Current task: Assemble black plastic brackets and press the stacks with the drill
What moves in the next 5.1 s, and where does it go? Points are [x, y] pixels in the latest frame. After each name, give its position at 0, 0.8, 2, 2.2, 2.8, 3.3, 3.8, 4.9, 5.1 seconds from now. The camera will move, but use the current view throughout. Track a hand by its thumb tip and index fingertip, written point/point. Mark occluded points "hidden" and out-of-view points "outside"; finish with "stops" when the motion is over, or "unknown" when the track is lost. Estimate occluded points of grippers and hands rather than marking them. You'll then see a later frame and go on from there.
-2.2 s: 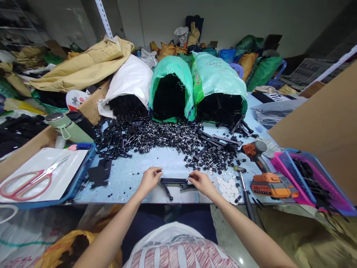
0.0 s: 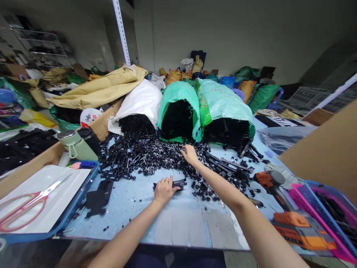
black plastic bracket: hidden [185, 146] [189, 206] [189, 208] [181, 212] [172, 212] [173, 214] [180, 215] [180, 215]
long black plastic arm: hidden hidden hidden hidden hidden [216, 188] [200, 228] [204, 229] [204, 229]
right hand: [182, 150]/[183, 149] [188, 153]/[188, 149] [187, 207]/[182, 191] [188, 210]/[184, 191] [210, 175]/[209, 170] [213, 189]/[211, 179] [202, 230]/[199, 221] [200, 193]/[199, 192] [201, 197]/[198, 193]

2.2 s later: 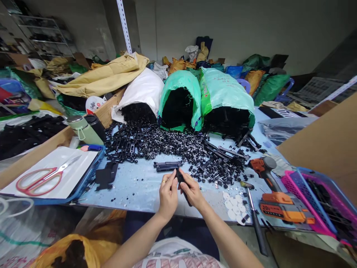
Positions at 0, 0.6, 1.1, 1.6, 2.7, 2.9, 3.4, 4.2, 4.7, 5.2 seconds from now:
black plastic bracket: [184, 184] [177, 190] [170, 190] [170, 191] [177, 192] [177, 192] [173, 191] [175, 192] [175, 192] [176, 195]
long black plastic arm: hidden hidden [209, 170] [192, 199] [195, 199] [195, 199] [195, 199] [195, 199] [195, 199] [191, 202]
left hand: [174, 181]/[176, 170] [175, 194]/[185, 188] [178, 194]/[182, 186] [185, 204]/[183, 188] [191, 174]/[192, 174] [176, 174]/[177, 172] [159, 186]/[160, 190] [160, 193]/[166, 187] [161, 192]/[167, 187] [170, 198]/[172, 188]
right hand: [182, 184]/[179, 170] [205, 160]/[206, 156] [208, 172]/[207, 164] [195, 204]/[193, 198] [195, 176]/[195, 175] [196, 178]/[194, 175] [189, 192]/[188, 195] [190, 200]/[184, 193] [189, 203]/[184, 192] [191, 203]/[191, 191]

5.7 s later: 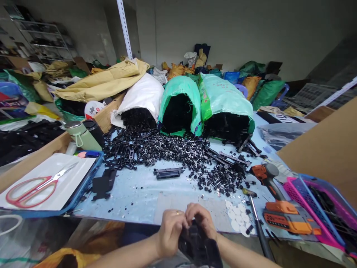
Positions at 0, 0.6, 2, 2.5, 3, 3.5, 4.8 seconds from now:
black plastic bracket: [191, 237] [170, 183] [164, 177] stops
black plastic bracket: hidden hidden [177, 180] [183, 190] [178, 199] [169, 202] [172, 207]
long black plastic arm: hidden hidden hidden hidden hidden [200, 190] [194, 212]
left hand: [176, 224]/[187, 234] [179, 191]/[172, 178] [166, 175]/[167, 168] [173, 183]/[174, 173] [179, 204]/[189, 199] [191, 190]/[190, 183] [188, 217]/[184, 204]
right hand: [203, 218]/[186, 221] [178, 139]/[178, 138] [174, 165]/[168, 169] [178, 185]/[174, 171] [214, 157]/[212, 151] [203, 181]/[201, 173] [192, 216]/[195, 210]

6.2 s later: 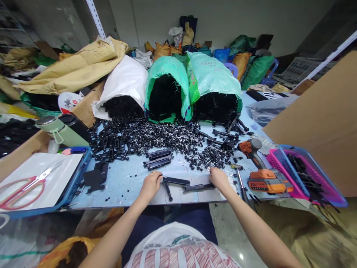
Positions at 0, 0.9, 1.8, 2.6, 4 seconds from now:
black plastic bracket: [176, 181] [177, 183] [182, 186] [179, 206] [156, 168]
left hand: [161, 176]/[163, 177] [162, 182]/[169, 178] [187, 193]/[186, 181] [164, 204]/[179, 193] [137, 148]/[138, 144]
right hand: [210, 173]/[208, 173] [192, 179]/[190, 180] [190, 192]/[187, 183] [185, 186]/[173, 178] [160, 134]/[160, 126]

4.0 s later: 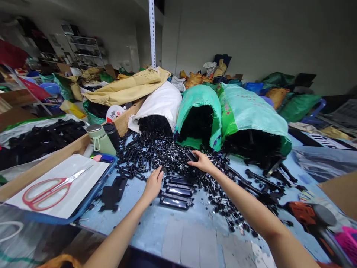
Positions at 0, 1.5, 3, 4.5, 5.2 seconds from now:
black plastic bracket: [191, 156] [196, 235] [190, 233] [194, 235] [192, 239]
long black plastic arm: hidden hidden [218, 253] [228, 252] [214, 250]
left hand: [162, 173]/[163, 167] [185, 233]/[181, 213] [202, 239]/[208, 228] [219, 220]/[217, 209] [215, 263]/[207, 241]
right hand: [188, 162]/[190, 153] [210, 186]/[206, 180] [221, 265]/[220, 255] [232, 260]/[229, 250] [216, 257]/[220, 249]

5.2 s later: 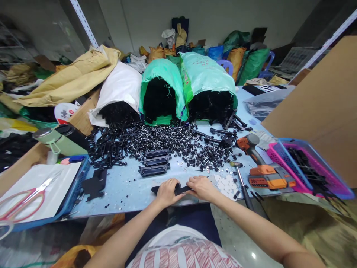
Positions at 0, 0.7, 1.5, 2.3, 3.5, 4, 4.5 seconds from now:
black plastic bracket: [168, 189] [176, 182] [177, 182] [177, 184] [181, 183] [171, 213] [152, 183]
long black plastic arm: [185, 189] [194, 187] [194, 187] [194, 187] [193, 186] hidden hidden
left hand: [186, 196]/[180, 186] [174, 168]/[172, 170] [167, 186]/[168, 182] [165, 186]/[169, 182] [183, 188]/[179, 181] [152, 207]/[170, 202] [164, 189]/[162, 176]
right hand: [186, 192]/[191, 188] [201, 171]/[201, 170] [191, 180]/[190, 181] [189, 183]/[185, 182] [192, 190]/[195, 182] [176, 192]/[164, 190] [152, 128]/[152, 128]

